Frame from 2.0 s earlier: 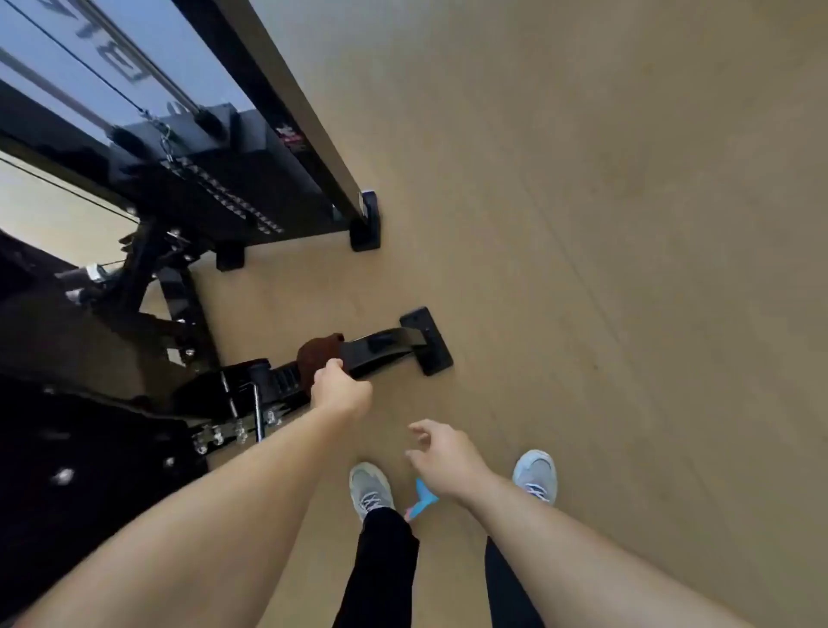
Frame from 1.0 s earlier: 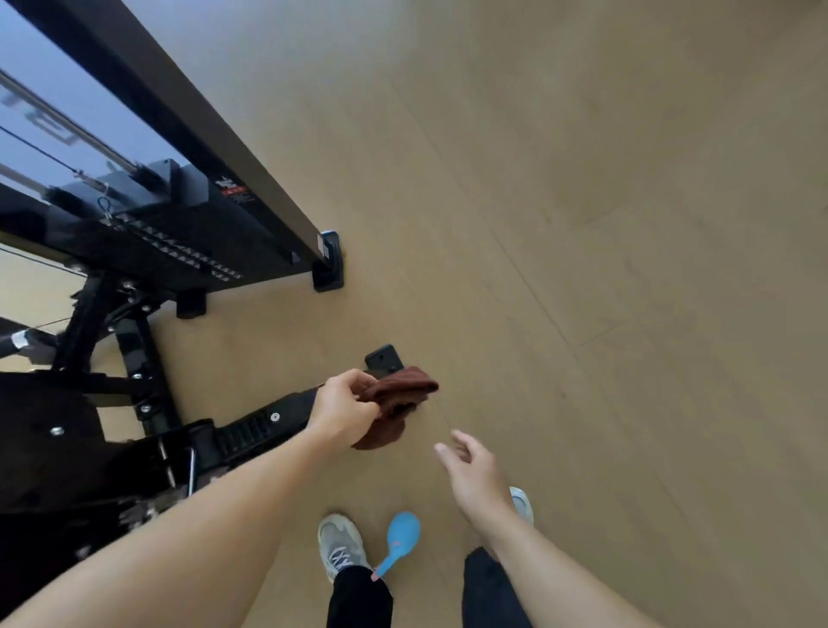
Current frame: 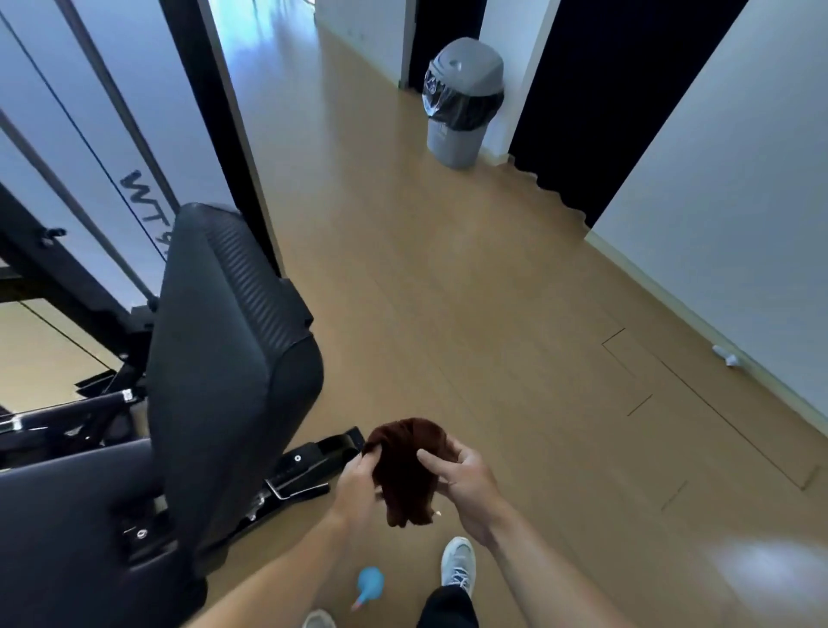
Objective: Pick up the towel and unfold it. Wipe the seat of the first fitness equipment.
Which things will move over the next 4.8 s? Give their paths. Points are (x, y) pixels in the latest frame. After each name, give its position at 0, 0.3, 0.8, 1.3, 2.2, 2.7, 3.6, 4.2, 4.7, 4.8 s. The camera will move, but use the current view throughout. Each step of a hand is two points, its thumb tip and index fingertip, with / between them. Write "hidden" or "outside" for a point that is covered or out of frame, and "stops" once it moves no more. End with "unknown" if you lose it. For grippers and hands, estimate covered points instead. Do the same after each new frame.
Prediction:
brown towel: (408, 469) (371, 498) (443, 488) (463, 510) (472, 514) (469, 493) (426, 477) (411, 518) (190, 586) (122, 525)
left hand: (377, 448)/(396, 449) (336, 457)/(355, 457) (417, 439)/(421, 427) (437, 388)/(450, 377) (399, 483)/(400, 487) (448, 453)/(457, 454) (377, 446)/(401, 455) (350, 460)/(370, 475) (56, 587)/(147, 553) outside/(85, 498)
right hand: (416, 458)/(422, 441) (410, 474)/(416, 467) (472, 426)/(466, 413) (466, 551)/(435, 499) (532, 467)/(522, 458) (481, 443)/(471, 440) (471, 447)/(447, 430) (419, 447)/(411, 465) (111, 607)/(130, 563) outside/(26, 495)

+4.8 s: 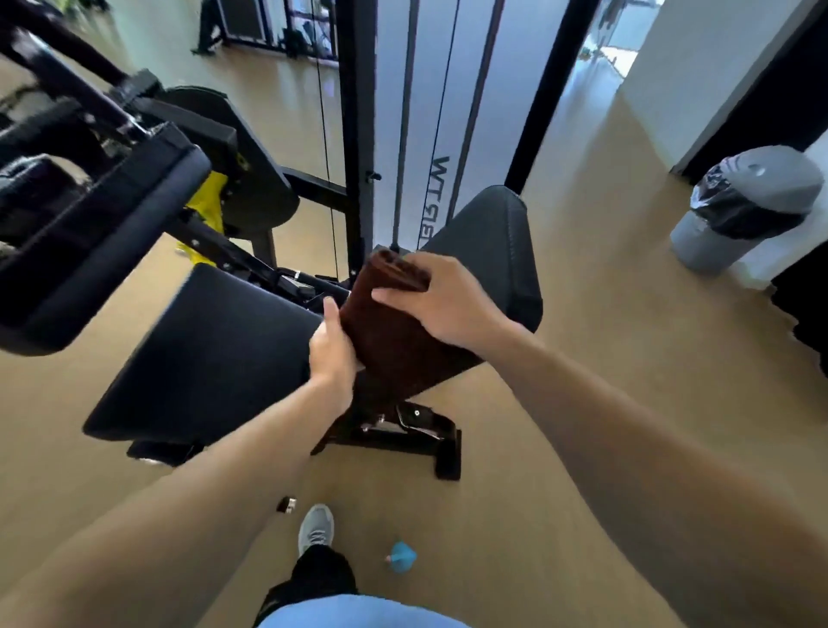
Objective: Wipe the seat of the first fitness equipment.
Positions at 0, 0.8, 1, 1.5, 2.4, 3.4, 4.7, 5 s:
brown towel: (393, 331) (407, 298) (406, 284) (368, 322) (360, 325) (365, 324) (352, 394) (346, 384)
left hand: (328, 300)/(362, 316) (397, 293)/(395, 292) (385, 284)/(385, 279) (324, 323)/(330, 321) (358, 331)/(364, 320) (361, 318)/(364, 317) (342, 392)/(346, 387) (335, 389)/(335, 379)
right hand: (375, 288)/(385, 281) (395, 303)/(401, 278) (394, 288)/(397, 266) (358, 336)/(364, 312) (357, 329)/(361, 312) (358, 306)/(363, 307) (347, 375)/(357, 373) (339, 367)/(342, 370)

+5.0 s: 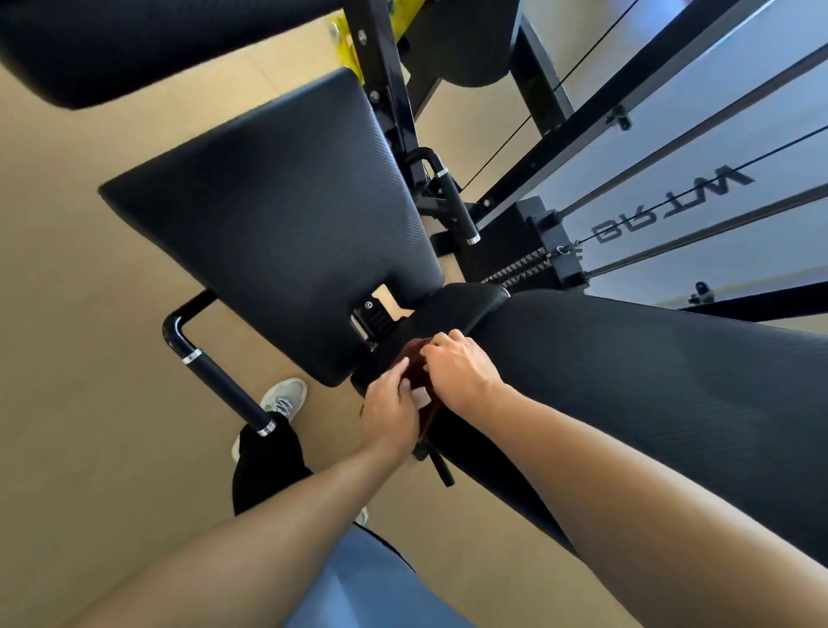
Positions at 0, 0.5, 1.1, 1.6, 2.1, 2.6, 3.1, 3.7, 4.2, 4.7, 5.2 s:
brown towel: (417, 379) (402, 334) (456, 288) (474, 277) (466, 274) (400, 318) (365, 376) (436, 457) (473, 505) (606, 581) outside
left hand: (402, 378)/(407, 358) (415, 346)/(400, 331) (476, 271)/(458, 275) (500, 265)/(490, 273) (495, 291)/(491, 280) (413, 326)/(398, 316) (377, 378)/(366, 371) (429, 446)/(416, 422) (467, 463)/(485, 480) (569, 587)/(599, 547) (793, 606)/(809, 550)
right hand: (424, 356)/(423, 355) (422, 324)/(422, 310) (531, 261)/(534, 243) (539, 255)/(545, 235) (508, 261)/(505, 246) (472, 292)/(473, 269) (450, 337)/(444, 303) (497, 371)/(486, 329) (442, 527)/(482, 512) outside outside

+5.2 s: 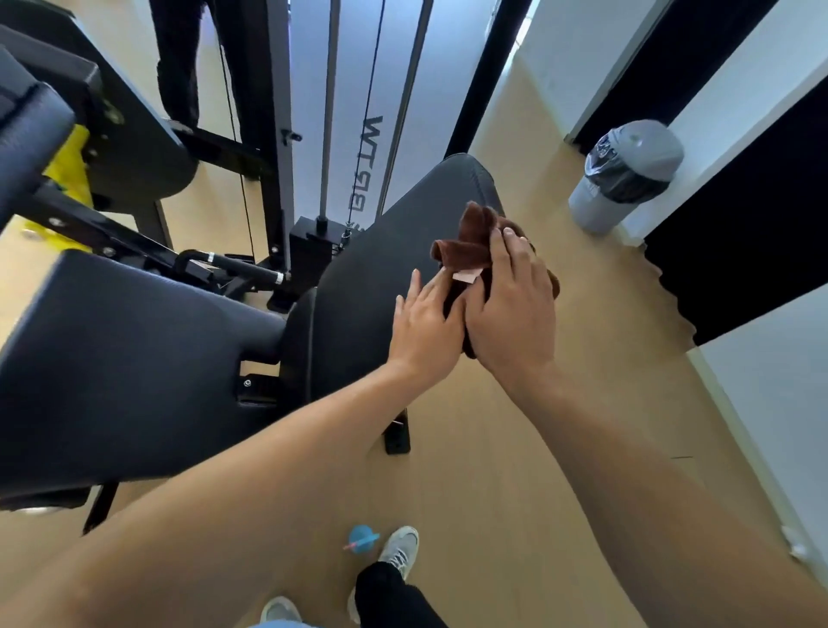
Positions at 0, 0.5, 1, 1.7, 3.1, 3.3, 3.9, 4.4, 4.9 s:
brown towel: (484, 253) (444, 181) (376, 254) (356, 258) (370, 309) (375, 299) (429, 315) (522, 306) (495, 237)
left hand: (461, 286)/(463, 262) (415, 212)/(423, 221) (337, 320)/(332, 324) (342, 325)/(334, 327) (371, 322)/(352, 326) (386, 313)/(370, 321) (340, 366)/(331, 386) (323, 339)/(320, 350) (337, 258)/(331, 266)
right hand: (485, 274)/(499, 234) (418, 191)/(414, 178) (381, 276)/(370, 277) (371, 274)/(355, 276) (363, 315)/(325, 313) (361, 301)/(348, 321) (437, 322)/(417, 351) (540, 290)/(531, 317) (510, 233)/(482, 259)

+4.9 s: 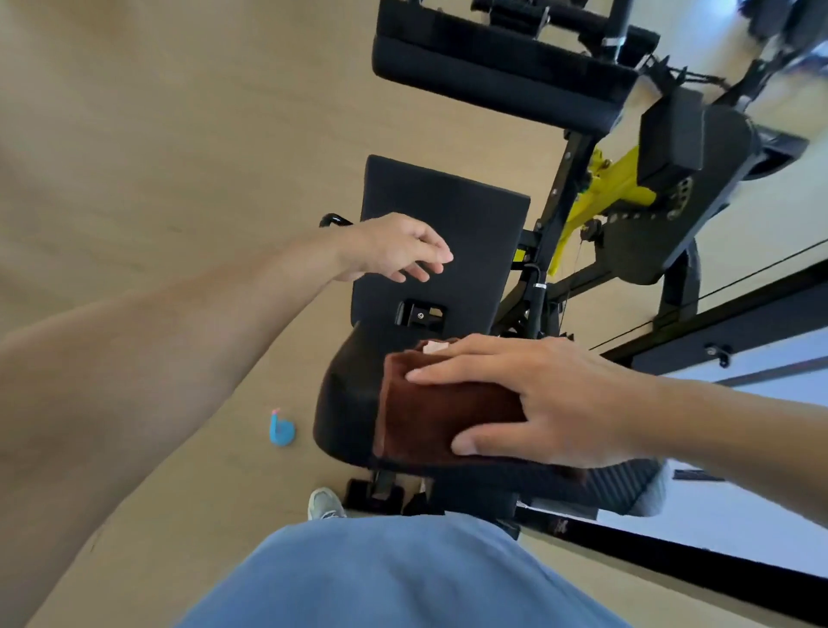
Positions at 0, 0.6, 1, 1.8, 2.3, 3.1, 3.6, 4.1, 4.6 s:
brown towel: (446, 408) (524, 361) (510, 348) (501, 351) (489, 345) (539, 373) (540, 360) (526, 359) (571, 382)
left hand: (450, 252)/(448, 259) (502, 296)/(498, 297) (490, 342)/(473, 343) (480, 341)/(465, 337) (479, 340)/(465, 336) (516, 323)/(525, 330) (519, 351)/(519, 362) (504, 354)/(505, 348) (541, 373)/(540, 371)
right hand: (452, 439)/(407, 373) (505, 346)/(499, 355) (494, 331)/(489, 351) (502, 343)/(491, 338) (487, 333)/(479, 338) (545, 354)/(526, 337) (561, 363)/(531, 349) (537, 354)/(506, 348) (587, 380)/(551, 380)

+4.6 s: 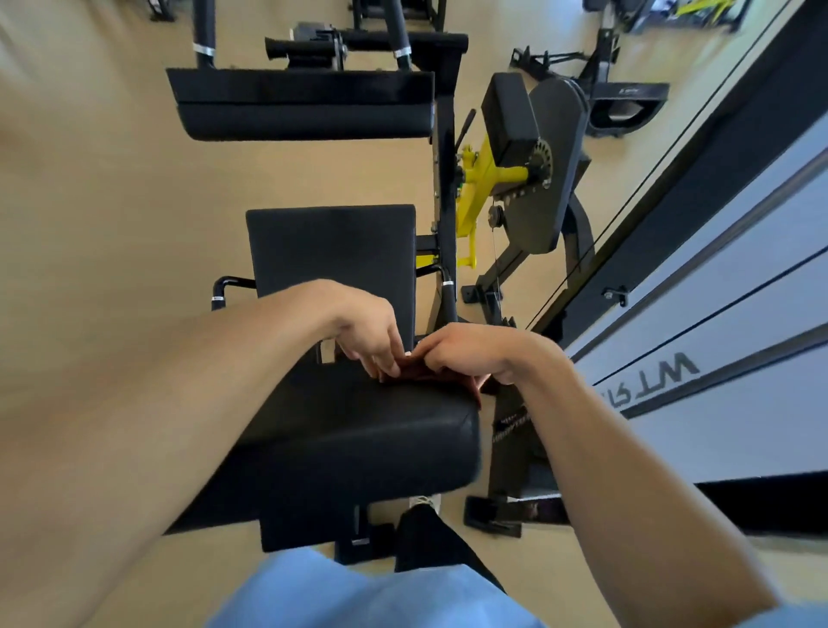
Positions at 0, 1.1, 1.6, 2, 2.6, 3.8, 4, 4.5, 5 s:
brown towel: (427, 372) (162, 458) (345, 438) (227, 458) (265, 458) (316, 373) (306, 362) (263, 357) (358, 353)
left hand: (391, 372)/(401, 370) (84, 491)/(117, 444) (294, 475)/(276, 450) (203, 514)/(249, 390) (208, 513)/(255, 423) (305, 366)/(299, 383) (294, 359)/(292, 361) (244, 368)/(248, 368) (285, 335)/(294, 328)
right hand: (435, 365)/(409, 375) (167, 455)/(146, 425) (363, 472)/(348, 352) (239, 497)/(247, 403) (288, 494)/(262, 390) (319, 379)/(333, 379) (323, 363)/(318, 358) (264, 369)/(257, 369) (373, 355)/(373, 359)

